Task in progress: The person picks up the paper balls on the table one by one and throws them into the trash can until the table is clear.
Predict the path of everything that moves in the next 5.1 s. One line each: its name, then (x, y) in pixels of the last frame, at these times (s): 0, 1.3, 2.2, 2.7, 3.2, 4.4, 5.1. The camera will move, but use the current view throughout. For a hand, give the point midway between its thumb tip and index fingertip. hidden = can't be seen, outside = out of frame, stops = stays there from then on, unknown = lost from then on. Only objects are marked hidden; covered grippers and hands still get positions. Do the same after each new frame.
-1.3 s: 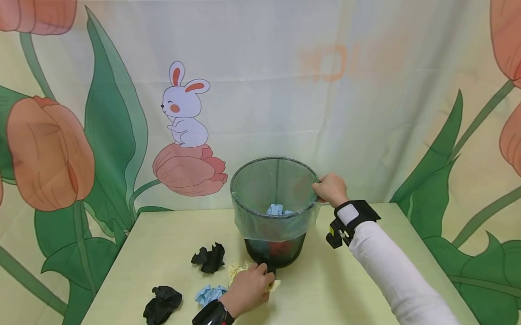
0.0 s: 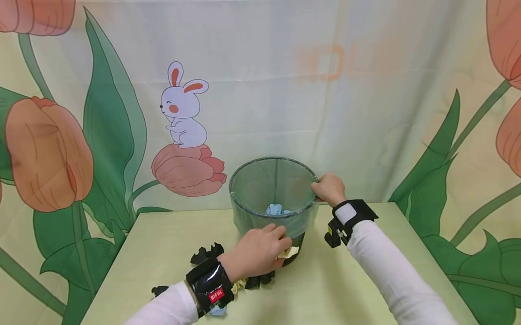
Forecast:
yellow crumpled paper ball: (287, 253) (286, 192) (284, 177) (283, 178) (287, 195) hidden hidden
left hand: (274, 244) (277, 193) (277, 179) (277, 180) (278, 180) (272, 192) (277, 214)

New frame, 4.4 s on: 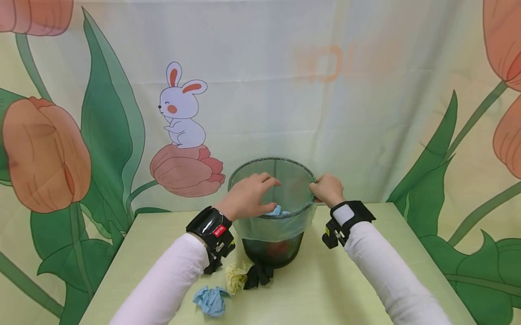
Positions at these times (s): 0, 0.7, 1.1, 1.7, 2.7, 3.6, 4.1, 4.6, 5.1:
black crumpled paper ball: (259, 275) (259, 275) (259, 275) (259, 275) (259, 275) hidden hidden hidden (256, 305)
left hand: (271, 192) (276, 214) (277, 227) (272, 246) (270, 266) (263, 268) (262, 271) (257, 273) (257, 278)

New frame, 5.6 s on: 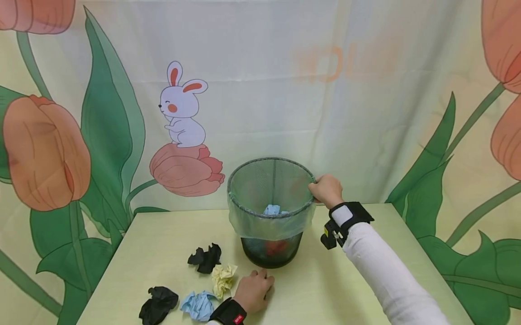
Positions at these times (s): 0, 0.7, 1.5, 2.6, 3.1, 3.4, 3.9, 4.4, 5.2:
black crumpled paper ball: (267, 294) (269, 288) (272, 280) (274, 262) (276, 252) (278, 242) (279, 225) (275, 208) (269, 186)
left hand: (262, 276) (263, 271) (270, 261) (270, 248) (272, 240) (274, 233) (276, 221) (271, 206) (268, 187)

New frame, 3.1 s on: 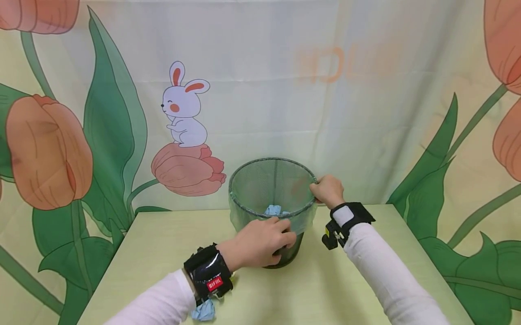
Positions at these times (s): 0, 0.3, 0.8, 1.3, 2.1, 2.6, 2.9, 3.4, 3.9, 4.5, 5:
black crumpled paper ball: (278, 252) (280, 242) (281, 225) (277, 208) (272, 186) (269, 181) (268, 182) (267, 186) (261, 204) stops
left hand: (274, 240) (276, 233) (278, 221) (273, 206) (270, 187) (269, 183) (267, 184) (268, 184) (268, 185) (253, 189) (237, 200)

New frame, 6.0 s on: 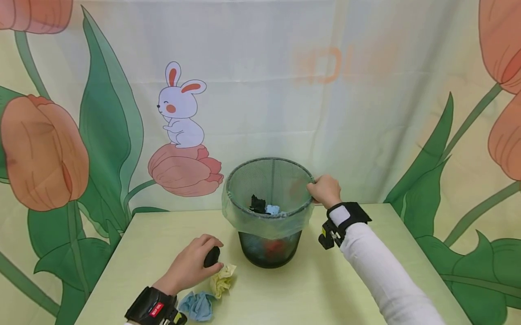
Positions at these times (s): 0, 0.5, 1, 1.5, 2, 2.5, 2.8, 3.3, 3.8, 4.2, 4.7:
blue crumpled paper ball: (198, 306) (198, 306) (198, 306) (208, 307) (207, 308) (207, 288) (210, 268) (206, 232) (209, 214) (211, 201) (216, 185)
left hand: (222, 245) (217, 268) (215, 285) (216, 293) (211, 295) (213, 275) (215, 257) (212, 225) (214, 209) (215, 197) (218, 183)

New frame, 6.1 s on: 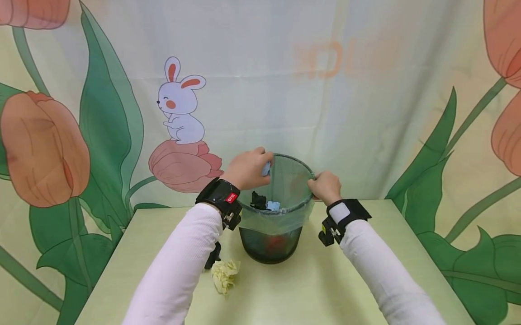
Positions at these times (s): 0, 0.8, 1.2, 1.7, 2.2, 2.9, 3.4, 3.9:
left hand: (262, 170) (270, 173) (267, 173) (255, 177) (232, 181) (210, 203) (194, 235) (180, 269)

